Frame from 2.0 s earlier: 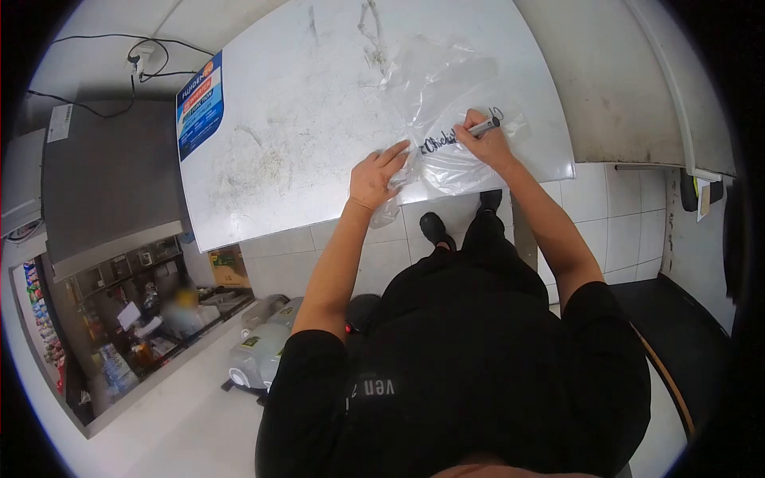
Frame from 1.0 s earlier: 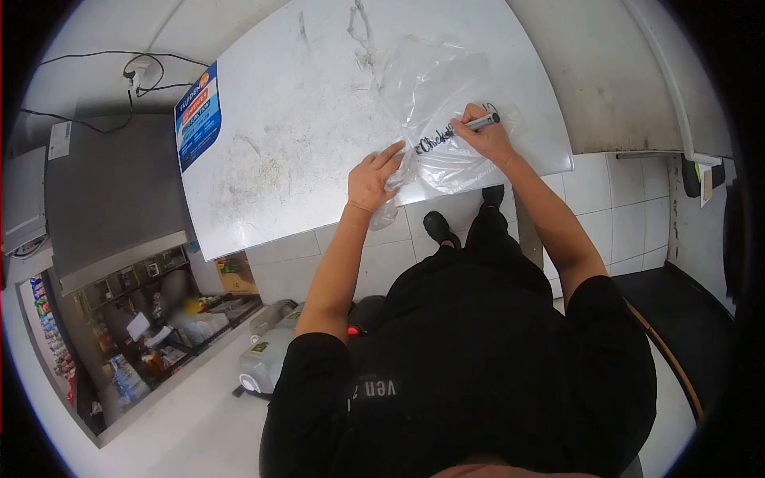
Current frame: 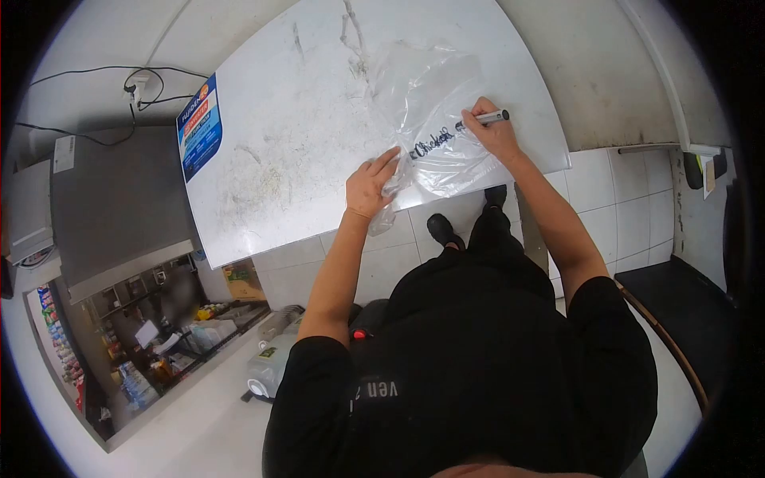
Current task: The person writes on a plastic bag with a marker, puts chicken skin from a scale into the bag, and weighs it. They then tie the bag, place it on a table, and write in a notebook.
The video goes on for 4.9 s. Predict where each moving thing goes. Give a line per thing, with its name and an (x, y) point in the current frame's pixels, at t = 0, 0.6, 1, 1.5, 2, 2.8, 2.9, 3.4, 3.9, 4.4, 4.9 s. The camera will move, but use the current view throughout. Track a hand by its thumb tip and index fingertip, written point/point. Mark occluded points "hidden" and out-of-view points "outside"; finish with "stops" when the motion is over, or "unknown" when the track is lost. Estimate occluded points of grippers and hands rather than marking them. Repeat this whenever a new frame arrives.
silver and black marker: (489, 117) (496, 115) (491, 118) (496, 117) (497, 115) (505, 114) (510, 112) (517, 107) (515, 108) (515, 109) (523, 107)
right hand: (463, 110)/(477, 117) (468, 108)/(483, 116) (466, 110)/(481, 116) (469, 111)/(485, 117) (471, 107)/(486, 114) (479, 107)/(492, 115) (483, 102)/(495, 111) (491, 98)/(502, 106) (491, 96)/(504, 105) (489, 98)/(503, 106) (496, 97)/(510, 106)

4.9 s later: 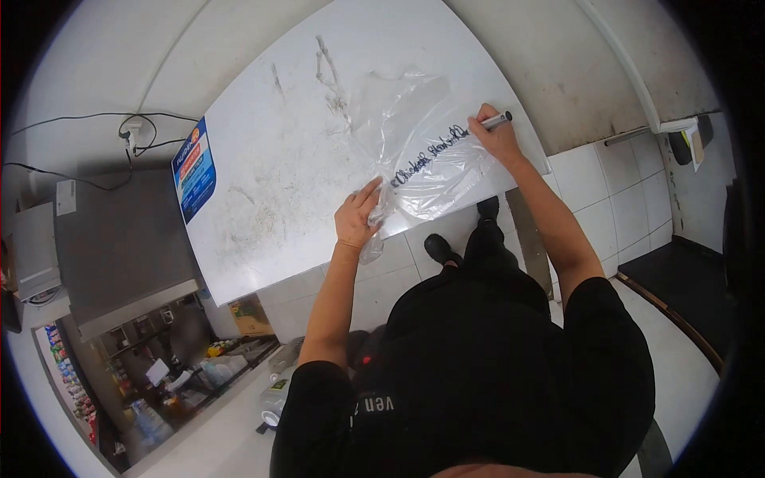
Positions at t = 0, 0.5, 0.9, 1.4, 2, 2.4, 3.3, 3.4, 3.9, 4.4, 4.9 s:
silver and black marker: (494, 121) (495, 121) (499, 120) (502, 117) (469, 125) (510, 34) (501, 129) (506, 155) (519, 175) (527, 189) (680, 262)
clear plastic bag with writing: (418, 146) (419, 146) (420, 147) (421, 146) (416, 133) (440, 114) (403, 103) (394, 109) (397, 115) (396, 127) (657, 233)
plain clear plastic bag: (373, 245) (373, 245) (373, 245) (373, 245) (392, 250) (458, 216) (440, 204) (431, 210) (422, 205) (356, 123) (653, 234)
left hand: (378, 216)/(380, 191) (378, 216)/(380, 189) (378, 217)/(380, 190) (378, 216)/(380, 189) (347, 161)/(381, 165) (424, 143)/(418, 117) (448, 147)/(433, 111) (453, 159)/(448, 132) (417, 161)/(418, 160) (357, 82)/(356, 75) (661, 238)/(652, 242)
right hand: (467, 116)/(481, 121) (470, 116)/(483, 122) (475, 110)/(488, 118) (476, 112)/(489, 119) (466, 120)/(465, 122) (506, 31)/(502, 24) (519, 106)/(509, 121) (495, 146)/(482, 136) (444, 203)/(444, 187) (541, 209)/(526, 185) (674, 259)/(670, 253)

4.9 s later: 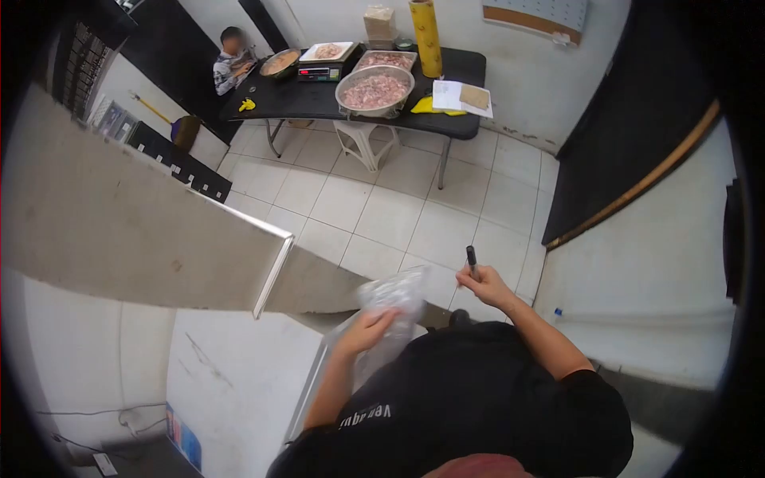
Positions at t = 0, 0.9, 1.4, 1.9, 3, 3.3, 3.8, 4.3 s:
silver and black marker: (473, 265) (390, 111) (248, 81) (177, 112) (108, 139) (108, 140) (105, 147) hidden
clear plastic bag with writing: (392, 308) (324, 117) (244, 132) (190, 134) (140, 165) (133, 161) (130, 151) (133, 145)
plain clear plastic bag: (385, 317) (311, 116) (233, 142) (184, 140) (139, 167) (132, 164) (128, 155) (133, 148)
clear plastic drawer: (115, 122) (115, 122) (115, 122) (115, 122) (116, 140) stops
left hand: (393, 311)/(401, 313) (292, 118)/(301, 116) (215, 149)/(218, 150) (170, 143)/(174, 141) (135, 168)/(136, 167) (131, 162)/(132, 160) (129, 150)/(130, 148) (129, 140)/(129, 137)
right hand: (458, 279)/(455, 276) (392, 114)/(392, 114) (255, 81)/(250, 78) (180, 110)/(178, 111) (108, 134)/(110, 133) (108, 135)/(109, 133) (105, 148)/(105, 146) (107, 148)/(108, 146)

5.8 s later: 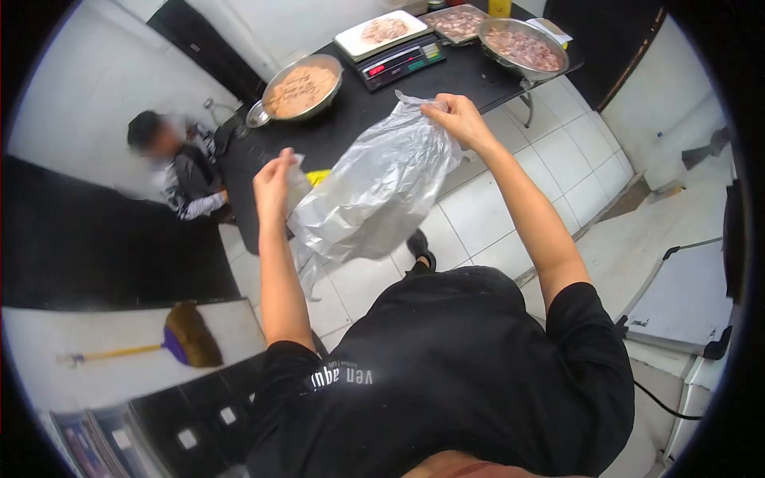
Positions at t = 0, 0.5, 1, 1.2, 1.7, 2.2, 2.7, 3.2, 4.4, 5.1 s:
clear plastic bag with writing: (347, 215) (422, 77) stops
plain clear plastic bag: (400, 167) (392, 114) (409, 69) (419, 51) (430, 49) (429, 53) (419, 52) (404, 58) (415, 48) (418, 52)
left hand: (290, 150)/(295, 158) (353, 75)/(351, 62) (387, 37)/(388, 42) (391, 23)/(390, 29) (426, 31)/(423, 36) (419, 55)/(418, 57) (409, 46)/(405, 43) (387, 63)/(381, 59) (404, 39)/(391, 35) (409, 60)/(389, 57)
right hand: (423, 107)/(437, 114) (395, 52)/(396, 65) (431, 33)/(430, 38) (434, 21)/(438, 24) (428, 31)/(434, 29) (435, 35)/(435, 36) (419, 47)/(421, 51) (390, 16)/(390, 6) (393, 29)/(386, 31) (426, 56)/(406, 60)

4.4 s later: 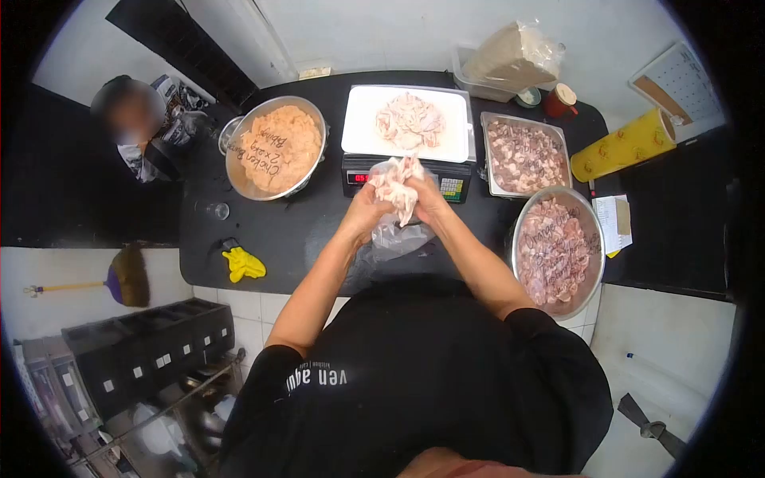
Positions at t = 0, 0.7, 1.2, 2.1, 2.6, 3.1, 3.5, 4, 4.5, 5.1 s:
plain clear plastic bag: (400, 227) (404, 228) (412, 218) (417, 210) (421, 211) (404, 227) (413, 226) (401, 258) (403, 263) (383, 226)
pile of raw chicken skin: (410, 121) (410, 121) (400, 120) (433, 96) (450, 117) (407, 227) (405, 224) (404, 259) (405, 270) (385, 215)
left hand: (396, 205)/(393, 174) (380, 239)/(368, 205) (393, 236)/(380, 201) (401, 221)/(379, 184) (409, 224)/(384, 184) (400, 244)/(381, 196) (393, 242)/(366, 201) (408, 262)/(399, 221) (381, 265)/(383, 239) (401, 243)/(381, 207)
right hand: (398, 174)/(393, 161) (413, 233)/(392, 213) (396, 135)/(396, 101) (437, 91)/(440, 69) (474, 103)/(444, 86) (403, 223)/(407, 214) (443, 247)/(445, 236) (414, 279)/(411, 236) (408, 244)/(402, 232) (360, 254)/(367, 249)

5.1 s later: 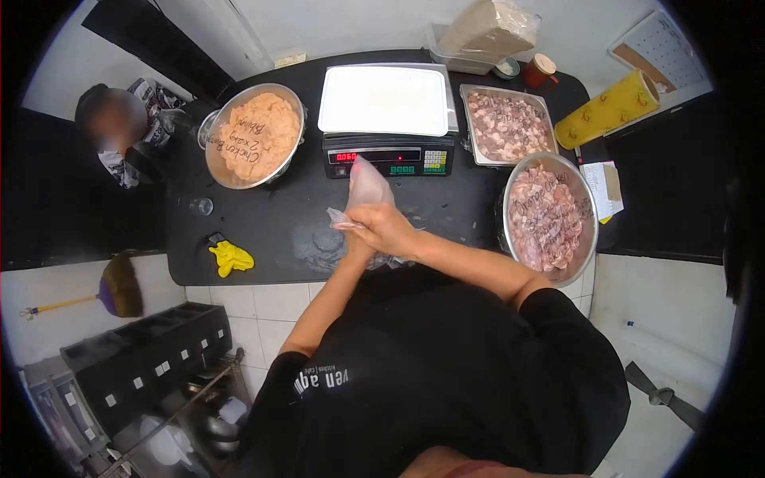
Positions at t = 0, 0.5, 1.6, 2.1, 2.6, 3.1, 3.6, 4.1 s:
plain clear plastic bag: (367, 197) (364, 204) (342, 251) (302, 367) (288, 416) (294, 456) (334, 456) (305, 464)
pile of raw chicken skin: (369, 188) (367, 196) (356, 265) (320, 369) (303, 413) (292, 447) (294, 454) (295, 461)
white rectangular tray: (384, 100) (384, 100) (387, 106) (367, 174) (225, 360) (211, 450) outside outside
left hand: (388, 216)/(364, 179) (409, 212)/(387, 185) (347, 247)/(343, 239) (296, 366)/(294, 363) (290, 420)/(289, 418) (292, 457)/(295, 457) (330, 453)/(337, 455) (303, 465)/(306, 461)
right hand: (345, 226)/(353, 221) (333, 224)/(335, 216) (441, 131)/(443, 123) (444, 181)/(444, 166) (252, 347)/(247, 336) (189, 437)/(186, 433) outside outside

